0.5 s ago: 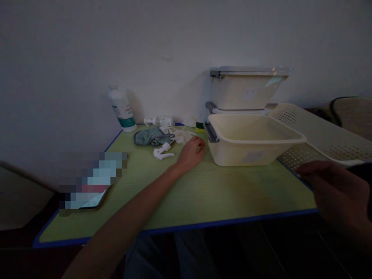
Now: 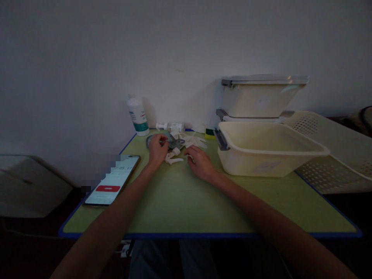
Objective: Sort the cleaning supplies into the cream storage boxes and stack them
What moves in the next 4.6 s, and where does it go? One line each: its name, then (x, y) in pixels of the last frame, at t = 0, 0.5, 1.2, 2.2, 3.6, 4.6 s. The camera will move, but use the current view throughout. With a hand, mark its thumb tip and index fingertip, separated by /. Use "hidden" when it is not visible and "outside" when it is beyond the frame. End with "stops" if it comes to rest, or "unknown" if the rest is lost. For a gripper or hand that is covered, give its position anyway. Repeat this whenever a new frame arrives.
grey-green cleaning cloth: (170, 142) (165, 143) (160, 131) (173, 139) (183, 138) (180, 137)
left hand: (166, 141)/(170, 138) (166, 150)/(167, 140) (157, 129)/(162, 129) (177, 143)/(177, 146) (173, 155)/(181, 145) (163, 121)/(159, 121)
right hand: (192, 158)/(183, 156) (182, 154)/(179, 149) (185, 151)/(187, 145) (191, 151)/(184, 138) (187, 156)/(180, 154) (185, 158)/(183, 157)

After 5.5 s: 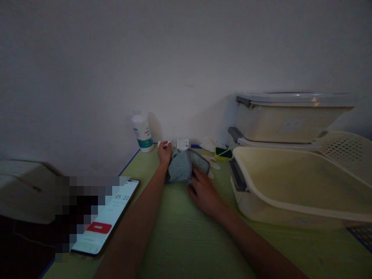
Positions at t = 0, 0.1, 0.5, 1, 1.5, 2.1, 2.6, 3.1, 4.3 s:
large white bottle with teal label: (142, 132) (142, 132) (141, 131) (142, 131) (146, 134) (131, 116) (128, 101) (191, 136) (180, 187)
right hand: (190, 187)/(186, 178) (189, 187)/(186, 179) (190, 187)/(185, 177) (189, 187)/(185, 176) (189, 186)/(184, 175) (189, 187)/(185, 178) (194, 184)/(192, 182) (213, 164)/(184, 175) (183, 217)/(177, 184)

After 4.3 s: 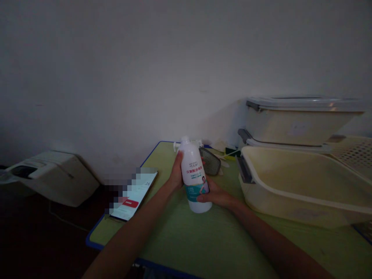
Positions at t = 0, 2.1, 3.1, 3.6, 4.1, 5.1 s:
large white bottle with teal label: (195, 176) (188, 167) (187, 167) (187, 167) (184, 166) (187, 143)
left hand: (178, 147)/(198, 154) (170, 150)/(185, 154) (171, 149)/(186, 155) (168, 147)/(187, 154) (167, 147)/(187, 154) (140, 118)/(181, 111)
right hand: (197, 198)/(191, 175) (185, 190)/(197, 175) (185, 191)/(196, 173) (184, 192)/(196, 173) (184, 190)/(195, 174) (200, 176)/(210, 148)

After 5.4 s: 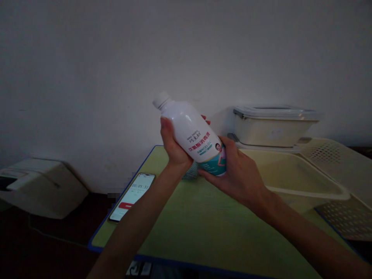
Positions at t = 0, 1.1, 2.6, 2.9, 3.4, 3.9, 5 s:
large white bottle with teal label: (193, 136) (317, 137) (266, 175) (265, 181) (262, 183) stops
left hand: (150, 114)/(193, 111) (301, 128)/(276, 94) (250, 179)/(251, 167) (249, 183)/(251, 174) (247, 187)/(250, 178) (247, 187)/(247, 176) (244, 179)/(248, 175)
right hand: (200, 170)/(213, 141) (296, 166)/(305, 135) (285, 191)/(272, 173) (284, 195)/(274, 183) (284, 198)/(270, 186) (284, 197)/(269, 185) (285, 197)/(278, 187)

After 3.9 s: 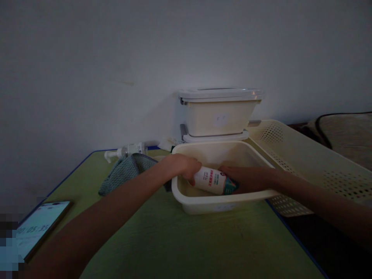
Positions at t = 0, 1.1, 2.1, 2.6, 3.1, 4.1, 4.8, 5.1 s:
grey-green cleaning cloth: (127, 171) (127, 171) (127, 171) (127, 171) (127, 171) (127, 171) (137, 171) (134, 170)
left hand: (193, 190)/(198, 173) (191, 179)/(197, 171) (190, 179)/(197, 171) (190, 179)/(196, 170) (190, 180)/(196, 171) (194, 173)/(201, 161) (120, 171)/(123, 164) (123, 184)/(123, 167)
right hand: (231, 193)/(218, 179) (232, 192)/(228, 180) (233, 195)/(226, 180) (232, 193)/(225, 179) (231, 193)/(224, 179) (232, 183)/(224, 173) (127, 210)/(124, 212) (139, 196)/(136, 182)

